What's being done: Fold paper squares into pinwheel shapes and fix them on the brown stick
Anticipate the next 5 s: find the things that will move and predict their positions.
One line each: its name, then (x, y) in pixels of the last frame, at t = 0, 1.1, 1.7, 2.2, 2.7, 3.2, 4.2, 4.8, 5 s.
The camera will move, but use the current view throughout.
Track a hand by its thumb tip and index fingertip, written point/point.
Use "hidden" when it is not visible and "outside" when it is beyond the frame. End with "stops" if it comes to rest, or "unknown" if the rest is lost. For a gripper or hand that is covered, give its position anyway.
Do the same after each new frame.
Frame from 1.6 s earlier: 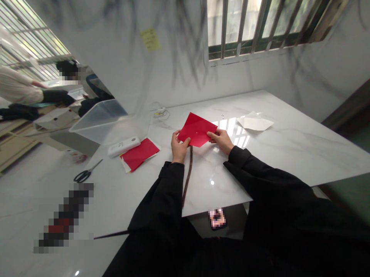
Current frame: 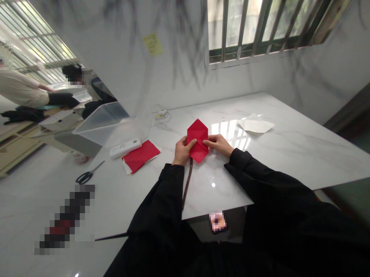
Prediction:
red paper square with cut corners: (198, 142) (199, 141) (200, 141) (204, 133) (199, 133) (196, 136) (201, 137) (200, 141) (201, 141)
left hand: (197, 139)/(194, 136) (197, 140)/(196, 139) (198, 140)/(197, 139) (197, 144)/(198, 134) (205, 144)/(201, 144) (202, 141)/(184, 127) (194, 138)/(189, 135) (197, 139)/(193, 136) (199, 140)/(196, 137)
right hand: (203, 142)/(204, 145) (203, 141)/(209, 144) (203, 141)/(209, 144) (208, 133)/(214, 138) (204, 137)/(210, 142) (201, 142)/(204, 146) (207, 133)/(206, 143) (203, 140)/(202, 142) (202, 141)/(202, 143)

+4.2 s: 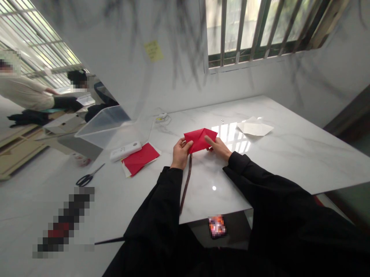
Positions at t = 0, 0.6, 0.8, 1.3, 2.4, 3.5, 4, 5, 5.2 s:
red paper square with cut corners: (200, 140) (200, 144) (201, 144) (200, 145) (201, 145) (186, 139) (186, 141) (195, 145) (197, 145)
left hand: (193, 142)/(189, 138) (196, 143)/(193, 139) (198, 143)/(195, 140) (199, 144)/(196, 142) (199, 143)/(198, 141) (185, 138)/(183, 139) (186, 139)/(184, 138) (194, 143)/(193, 141) (195, 143)/(194, 142)
right hand: (206, 136)/(206, 146) (202, 143)/(201, 145) (202, 144)/(202, 146) (202, 143)/(201, 144) (202, 143)/(201, 144) (217, 136)/(217, 136) (226, 129)/(226, 125) (220, 135)/(222, 137) (217, 135)/(219, 138)

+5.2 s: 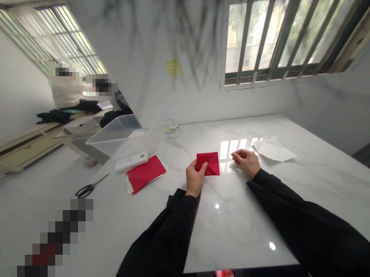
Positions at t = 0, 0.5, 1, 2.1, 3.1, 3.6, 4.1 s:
red paper square with cut corners: (208, 164) (210, 165) (212, 166) (215, 167) stops
small metal pin: (233, 155) (219, 163) (214, 167) (216, 166) hidden hidden hidden
left hand: (207, 162)/(205, 159) (211, 164)/(210, 161) (214, 164)/(213, 163) (217, 167)/(216, 165) (216, 165)/(215, 162) stops
right hand: (230, 154)/(232, 157) (219, 163)/(220, 164) (215, 168)/(216, 171) (216, 166)/(217, 169) (216, 165)/(219, 154) (215, 165)/(219, 158) (215, 165)/(218, 159)

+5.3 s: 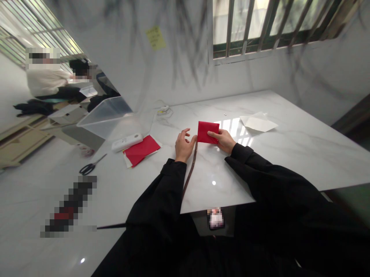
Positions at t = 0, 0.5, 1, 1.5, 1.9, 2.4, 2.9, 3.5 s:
red paper square with cut corners: (208, 132) (212, 129) (209, 135) (208, 139) (207, 140) (212, 135) (201, 121) (199, 120)
brown stick: (191, 169) (187, 166) (187, 161) (188, 162) (183, 169) (186, 162) (183, 147) (183, 144)
left hand: (197, 137)/(191, 130) (195, 143)/(194, 137) (198, 141)/(200, 137) (200, 145)/(202, 140) (200, 147)/(201, 144) (200, 149)/(202, 145) (192, 142)/(191, 138) (189, 139)/(188, 137)
right hand: (208, 131)/(208, 131) (212, 131)/(212, 129) (209, 135)/(209, 134) (207, 138)/(207, 136) (206, 140)/(205, 139) (212, 133)/(211, 129) (217, 125)/(221, 120) (203, 151)/(200, 153)

